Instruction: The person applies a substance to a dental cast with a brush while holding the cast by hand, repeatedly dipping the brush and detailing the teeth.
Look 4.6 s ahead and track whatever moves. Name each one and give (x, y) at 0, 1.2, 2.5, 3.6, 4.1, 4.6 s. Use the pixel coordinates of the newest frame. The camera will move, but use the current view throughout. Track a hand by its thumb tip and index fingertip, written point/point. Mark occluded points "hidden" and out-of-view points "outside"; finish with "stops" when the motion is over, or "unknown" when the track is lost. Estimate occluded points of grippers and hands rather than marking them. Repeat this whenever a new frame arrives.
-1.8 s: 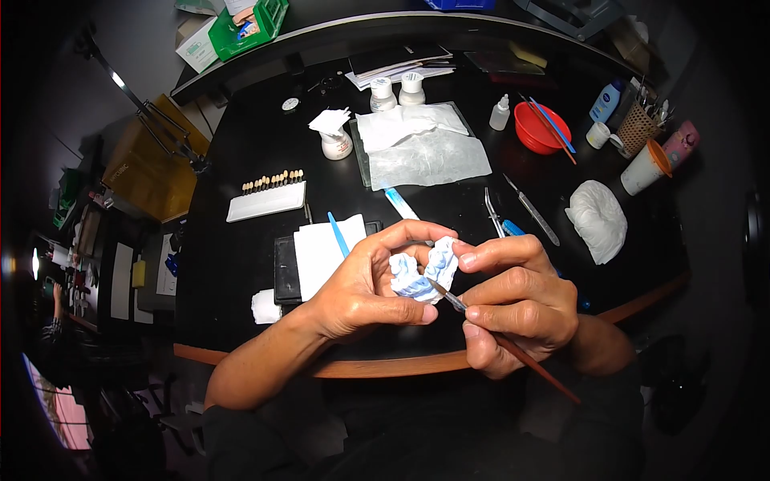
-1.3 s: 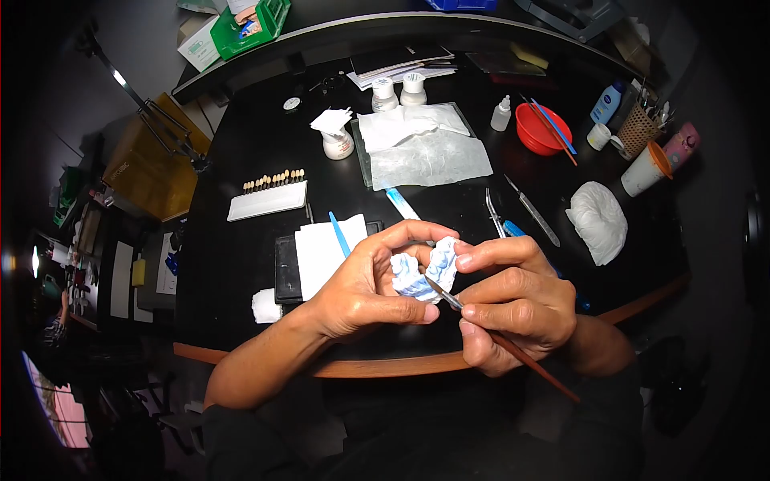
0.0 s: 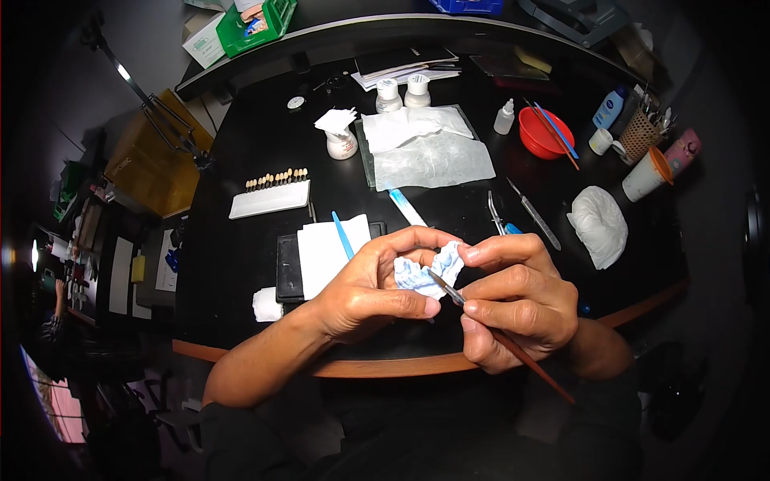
brush with reddish-brown wooden handle: (502, 337) (514, 341) (513, 338) (509, 343) (515, 346) (518, 342)
left hand: (429, 313)/(458, 246) (429, 321)/(456, 248) (440, 318)/(459, 243) (436, 323)/(454, 240) stops
right hand: (464, 311)/(469, 308) (478, 312)/(482, 311) (478, 309)/(481, 304) (476, 311)/(483, 314) (483, 317)/(488, 319) (488, 315)/(491, 313)

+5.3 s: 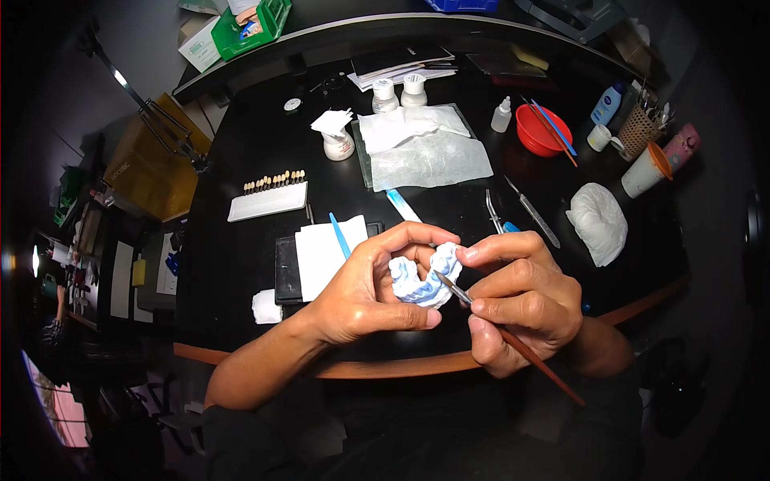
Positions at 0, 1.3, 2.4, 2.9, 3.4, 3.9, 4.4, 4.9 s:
left hand: (435, 327)/(453, 243) (436, 320)/(448, 240) (426, 326)/(454, 248) (408, 317)/(454, 252) (430, 321)/(457, 247) (424, 324)/(458, 252) (415, 322)/(455, 255) (414, 322)/(456, 256)

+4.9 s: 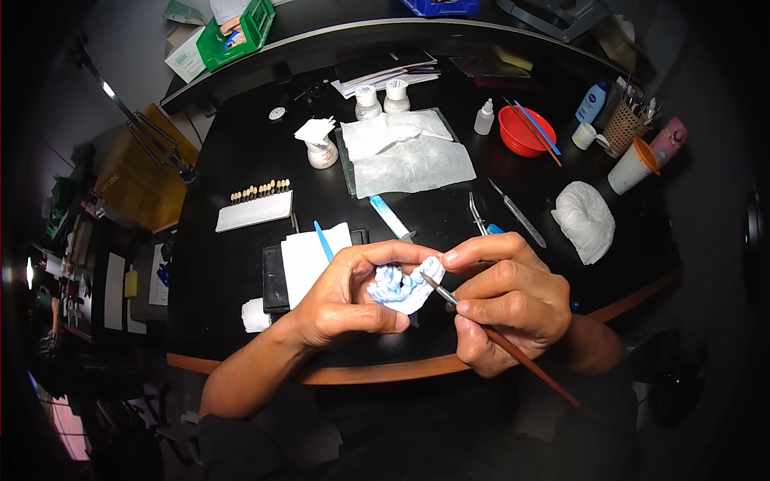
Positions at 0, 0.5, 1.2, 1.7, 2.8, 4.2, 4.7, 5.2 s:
brush with reddish-brown wooden handle: (500, 340) (500, 341) (500, 344) (497, 342) (502, 344) (517, 337) (513, 321) (512, 323)
left hand: (397, 326)/(437, 260) (402, 325)/(437, 257) (409, 324)/(438, 253) (409, 323)/(435, 254) (402, 326)/(436, 255) (403, 316)/(427, 247) (393, 304)/(418, 245) (395, 300)/(420, 241)
right hand: (460, 309)/(466, 310) (459, 310)/(468, 311) (463, 310)/(472, 313) (460, 310)/(467, 313) (464, 314)/(471, 317) (476, 309)/(479, 304) (469, 301)/(474, 298) (466, 300)/(468, 295)

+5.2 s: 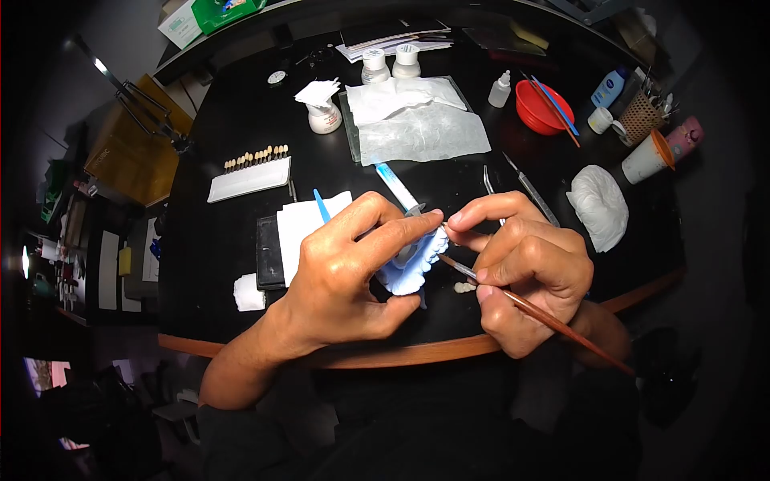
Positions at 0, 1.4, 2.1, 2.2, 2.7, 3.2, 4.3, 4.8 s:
brush with reddish-brown wooden handle: (538, 314) (519, 323) (514, 327) (515, 326) (515, 328) (514, 330) (525, 326) (525, 327)
left hand: (404, 281)/(438, 215) (399, 278)/(435, 229) (400, 280)/(436, 228) (400, 279)/(434, 227) (400, 277)/(437, 226) (400, 279)/(437, 225) (402, 295)/(433, 222) (402, 297)/(433, 225)
right hand: (487, 285)/(491, 280) (474, 290)/(481, 287) (472, 285)/(481, 292) (472, 287)/(480, 290) (470, 291)/(482, 295) (472, 295)/(483, 299) (478, 289)/(491, 294) (478, 292)/(489, 297)

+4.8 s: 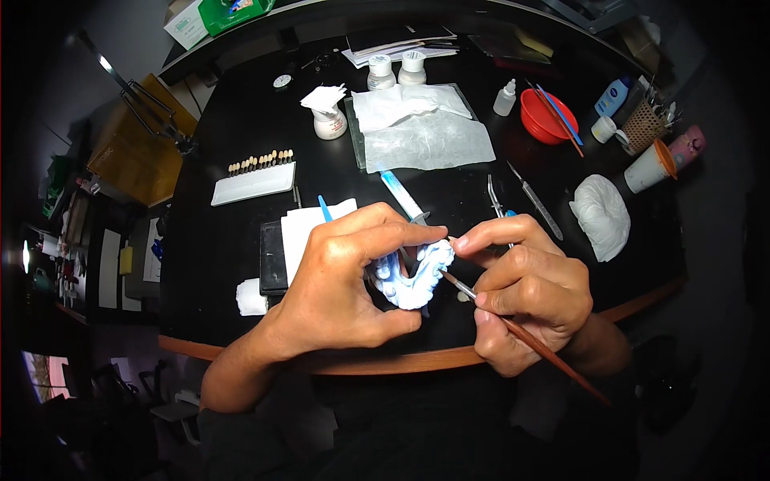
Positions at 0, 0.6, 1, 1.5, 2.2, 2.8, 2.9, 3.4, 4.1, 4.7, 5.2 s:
left hand: (406, 306)/(438, 235) (409, 307)/(439, 235) (408, 308)/(439, 234) (406, 301)/(439, 236) (408, 305)/(439, 236) (408, 317)/(454, 246) (408, 317)/(451, 246) (398, 322)/(444, 250) (409, 317)/(452, 249) (412, 311)/(453, 247) (428, 318)/(448, 229)

